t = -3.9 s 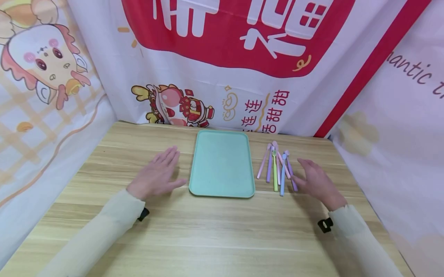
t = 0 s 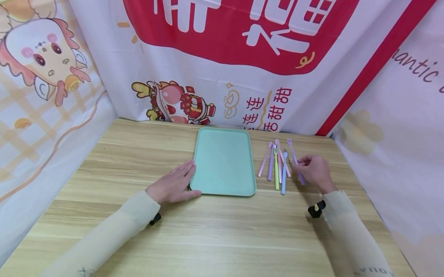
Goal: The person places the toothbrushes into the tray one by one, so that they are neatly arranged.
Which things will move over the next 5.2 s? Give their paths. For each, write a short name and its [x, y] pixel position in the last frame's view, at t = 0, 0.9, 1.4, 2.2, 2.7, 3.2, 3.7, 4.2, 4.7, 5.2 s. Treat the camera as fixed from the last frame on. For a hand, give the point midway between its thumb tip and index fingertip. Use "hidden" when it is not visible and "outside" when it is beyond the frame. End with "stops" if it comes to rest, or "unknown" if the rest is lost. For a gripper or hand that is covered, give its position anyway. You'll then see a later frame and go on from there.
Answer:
purple toothbrush: [296, 162] [277, 158] [264, 154] [236, 152] [223, 150] [213, 150] [207, 154] [203, 157] stops
right hand: [292, 166] [275, 161] [262, 159] [233, 156] [220, 153] [209, 153] [204, 157] [199, 159] stops

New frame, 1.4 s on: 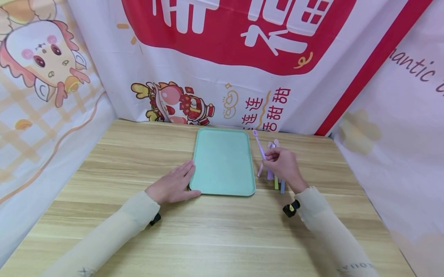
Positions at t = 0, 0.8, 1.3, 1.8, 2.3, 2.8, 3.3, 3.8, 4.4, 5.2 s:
purple toothbrush: [263, 154] [235, 152] [222, 150] [212, 150] [206, 154] [202, 157] stops
right hand: [261, 159] [232, 156] [219, 153] [208, 153] [203, 157] [198, 159] [197, 161] [197, 162] [197, 163] [206, 155]

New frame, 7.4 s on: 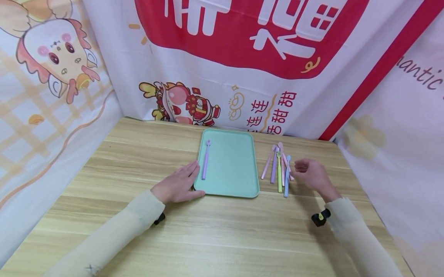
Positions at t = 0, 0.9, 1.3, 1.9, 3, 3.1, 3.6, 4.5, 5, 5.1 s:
pink toothbrush: [286, 162] [286, 161] [286, 161] [287, 161] [292, 155] [291, 154] [288, 158] [285, 154] [276, 154] [274, 153]
right hand: [288, 168] [286, 170] [284, 169] [284, 168] [290, 163] [290, 162] [288, 164] [285, 164] [277, 162] [275, 162]

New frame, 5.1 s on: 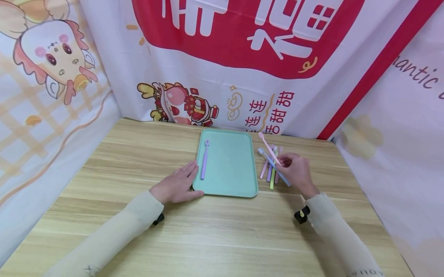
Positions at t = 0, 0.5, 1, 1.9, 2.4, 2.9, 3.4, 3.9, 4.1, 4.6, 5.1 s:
pink toothbrush: [272, 152] [257, 151] [241, 151] [224, 146] [219, 149] [215, 155] [214, 159] stops
right hand: [273, 161] [260, 162] [243, 162] [221, 155] [216, 156] [211, 161] [209, 164] stops

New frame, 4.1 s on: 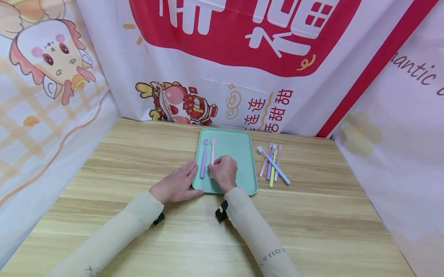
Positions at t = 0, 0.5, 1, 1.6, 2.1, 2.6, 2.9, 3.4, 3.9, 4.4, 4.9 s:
right hand: [207, 165] [207, 166] [207, 166] [207, 167] [216, 159] [234, 155] [248, 157] [268, 159] [272, 163] [272, 168] [271, 169]

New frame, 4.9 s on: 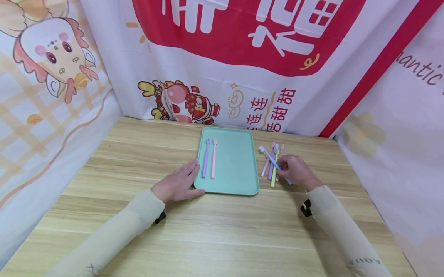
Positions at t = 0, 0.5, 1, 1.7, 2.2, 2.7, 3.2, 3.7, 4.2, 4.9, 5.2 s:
light blue toothbrush: [276, 165] [276, 165] [276, 164] [276, 164] [276, 163] [271, 161] [259, 160] [248, 159] [236, 154] [227, 154] [225, 156]
right hand: [273, 169] [273, 168] [273, 168] [273, 168] [273, 166] [268, 163] [257, 163] [245, 162] [234, 158] [223, 157] [222, 158]

